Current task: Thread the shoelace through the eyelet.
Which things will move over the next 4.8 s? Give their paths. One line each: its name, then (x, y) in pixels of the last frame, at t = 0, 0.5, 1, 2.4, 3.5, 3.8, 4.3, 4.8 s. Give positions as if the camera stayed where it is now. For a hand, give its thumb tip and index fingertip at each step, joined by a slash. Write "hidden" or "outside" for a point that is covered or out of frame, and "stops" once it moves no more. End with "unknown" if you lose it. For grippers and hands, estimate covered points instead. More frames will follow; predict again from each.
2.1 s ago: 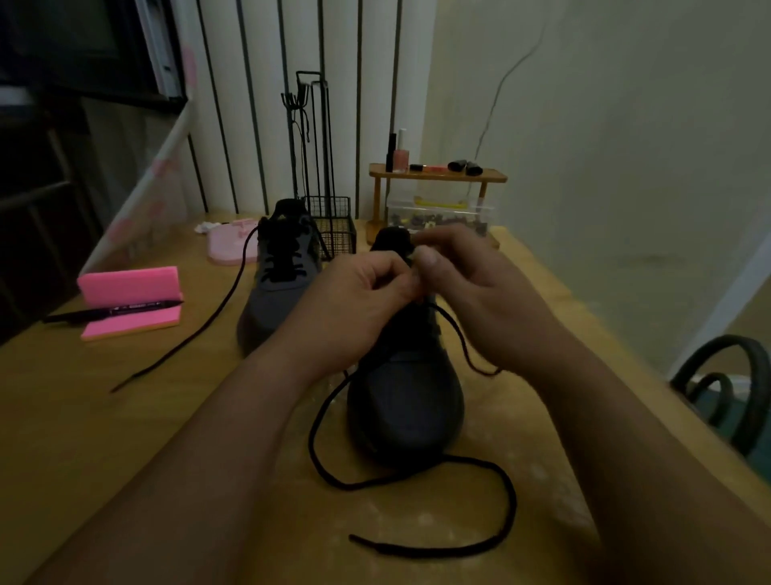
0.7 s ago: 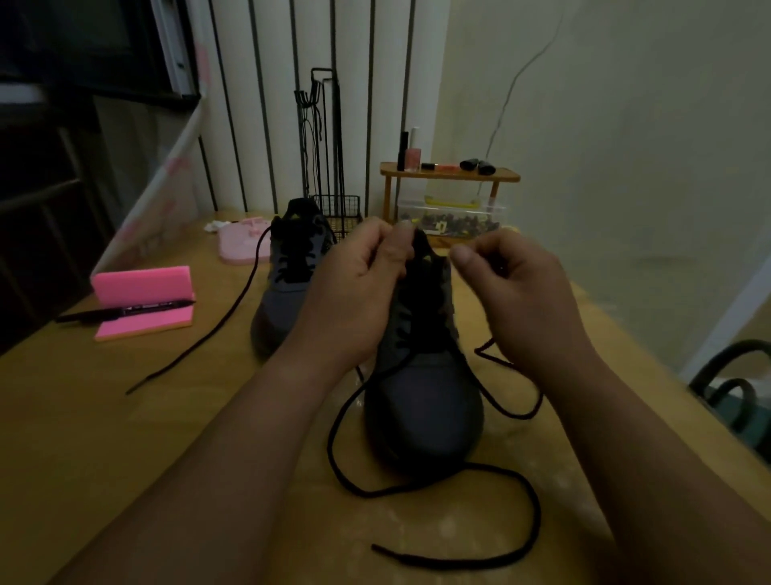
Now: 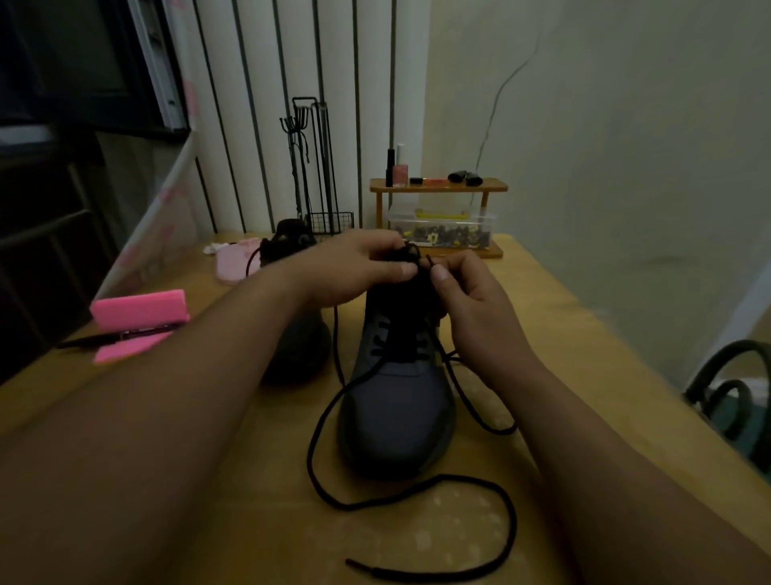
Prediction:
dark grey sneaker: (399, 372) (398, 370) (395, 371) (395, 375) (381, 384) stops
left hand: (413, 266)/(416, 270) (395, 256)/(403, 262) (395, 256)/(399, 263) (393, 257)/(389, 235) (318, 249)/(327, 254) (391, 303)/(376, 316) (365, 275)/(354, 279) (332, 259)/(340, 272)
right hand: (437, 267)/(428, 277) (437, 270)/(431, 275) (431, 313)/(431, 319) (413, 313)/(411, 329) (433, 307)/(429, 311) (456, 280)/(451, 273) (462, 277)/(457, 267) (465, 280)/(448, 271)

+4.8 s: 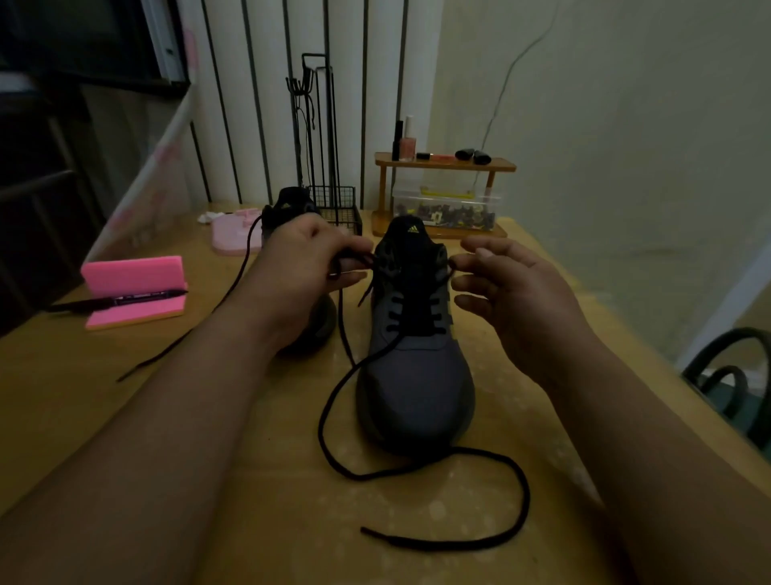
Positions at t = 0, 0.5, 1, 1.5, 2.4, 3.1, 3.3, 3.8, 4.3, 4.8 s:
black shoelace: (417, 314) (414, 314) (417, 314) (418, 316) (421, 316) (396, 326) (364, 298) (421, 312) (416, 315) (414, 306)
left hand: (346, 225)/(355, 240) (369, 267)/(359, 280) (362, 215)/(361, 252) (416, 284)/(396, 287) (381, 230)/(383, 268) (367, 235)/(379, 216) (354, 227)/(379, 215) (432, 260)/(418, 273) (434, 261)/(431, 215) (368, 285)/(351, 286)
right hand: (482, 254)/(464, 244) (458, 283)/(433, 263) (443, 274)/(416, 264) (478, 271)/(459, 265) (432, 265)/(425, 281) (420, 259)/(407, 282) (363, 313)/(372, 342) (436, 266)/(422, 282) (422, 269)/(404, 281) (446, 267)/(438, 284)

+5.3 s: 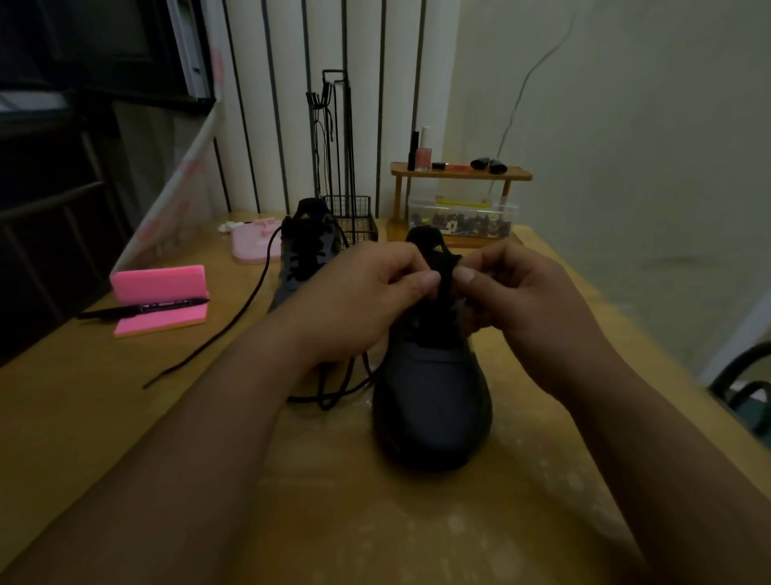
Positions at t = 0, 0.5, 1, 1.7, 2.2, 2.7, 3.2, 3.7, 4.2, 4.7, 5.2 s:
black shoelace: (431, 323) (404, 313) (424, 319) (431, 326) (435, 329) stops
left hand: (431, 272)/(438, 284) (350, 205)/(364, 221) (398, 235)/(401, 249) (396, 240)/(395, 258) (402, 249)/(402, 265) (405, 287)/(413, 300) (407, 293)/(413, 304) (417, 290)/(424, 300) (416, 293)/(417, 297) (414, 293)/(416, 299) (428, 295)/(432, 305)
right hand: (464, 272)/(459, 273) (425, 304)/(412, 290) (450, 244)/(445, 238) (427, 255)/(438, 260) (443, 232)/(443, 248) (445, 232)/(453, 251) (443, 234)/(449, 252) (440, 234)/(451, 253) (435, 237)/(446, 254) (434, 238)/(443, 255) (431, 239)/(438, 260)

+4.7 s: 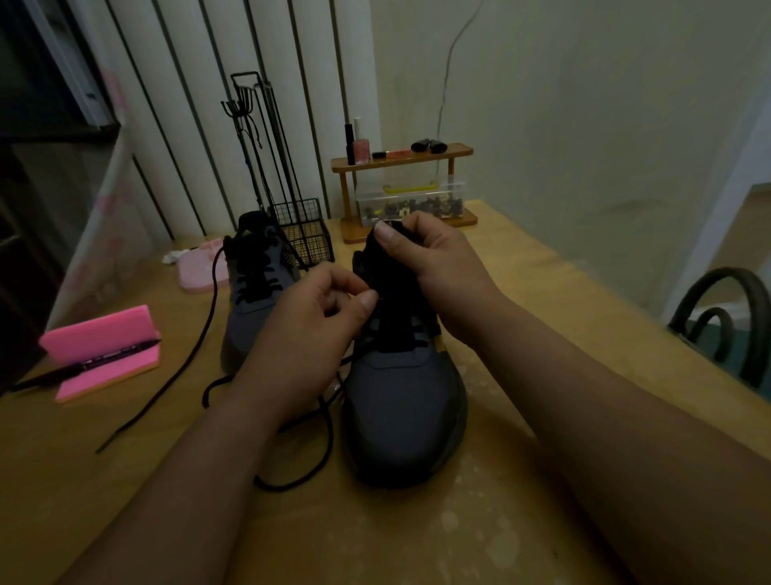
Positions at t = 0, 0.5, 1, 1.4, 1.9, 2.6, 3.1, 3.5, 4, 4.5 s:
left hand: (368, 293)/(372, 299) (382, 292)/(389, 301) (386, 296)/(389, 306) (384, 296)/(386, 307) (380, 301)/(387, 309) (378, 301)/(388, 311) (382, 299)/(388, 308) (349, 284)/(365, 283) (331, 279)/(355, 263) (349, 298)/(365, 269)
right hand: (378, 233)/(391, 248) (376, 234)/(388, 254) (421, 291)/(419, 290) (407, 293)/(418, 297) (412, 297)/(413, 300) (411, 299)/(417, 295) (415, 297)/(414, 304) (459, 241)/(461, 267) (483, 230)/(488, 258) (516, 217)/(508, 225)

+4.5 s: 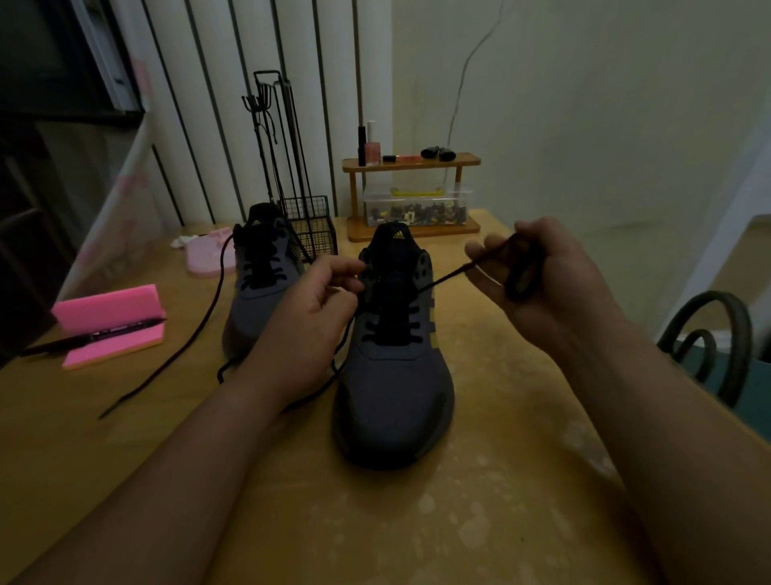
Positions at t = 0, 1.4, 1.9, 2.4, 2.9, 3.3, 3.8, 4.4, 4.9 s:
black shoelace: (395, 314) (440, 283) (411, 311) (400, 313) (419, 316) (384, 312) (399, 321) stops
left hand: (350, 290)/(367, 264) (458, 294)/(432, 204) (388, 274)/(386, 276) (330, 265)/(326, 301) (425, 276)/(426, 285) (359, 233)/(372, 243) (391, 270)/(394, 282) (397, 285)/(408, 287) (401, 288)/(410, 292)
right hand: (512, 225)/(504, 233) (450, 237)/(439, 281) (456, 231)/(444, 295) (446, 251)/(435, 279) (434, 263)/(426, 277) (407, 333)/(393, 341) (425, 258)/(414, 249) (441, 271)/(440, 263) (436, 266)/(434, 261)

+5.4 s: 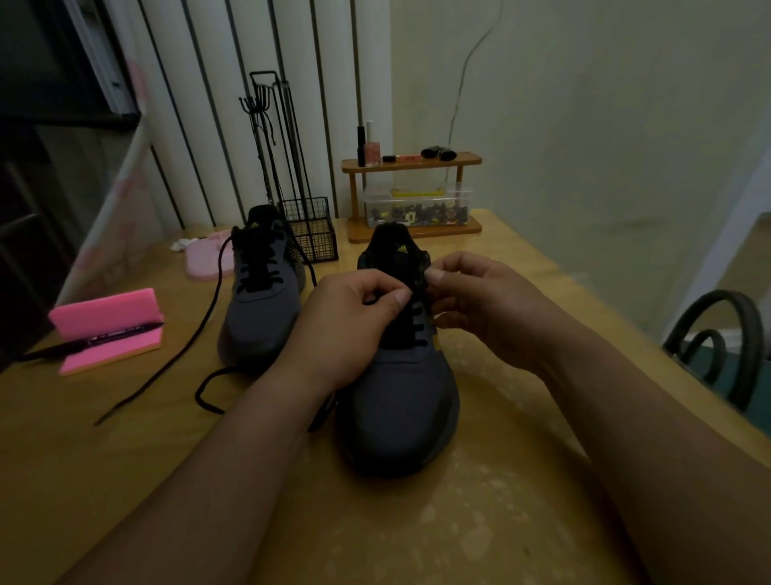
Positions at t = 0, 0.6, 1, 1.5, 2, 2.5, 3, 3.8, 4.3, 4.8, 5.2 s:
left hand: (402, 289)/(412, 291) (404, 296)/(411, 294) (403, 294)/(411, 293) (373, 271)/(396, 285) (359, 292)/(378, 290) (368, 293)/(377, 291) (379, 312)/(366, 329) (358, 267)/(363, 289) (375, 278)/(373, 299) (380, 281)/(380, 299) (378, 259)/(369, 313)
right hand: (429, 275)/(425, 277) (448, 259)/(444, 266) (426, 291)/(433, 314) (437, 292)/(446, 318) (461, 281)/(467, 301) (480, 304)/(494, 314) (404, 287)/(392, 261) (439, 237)/(430, 270) (475, 286)/(484, 307) (421, 278)/(426, 291) (390, 292)/(377, 278)

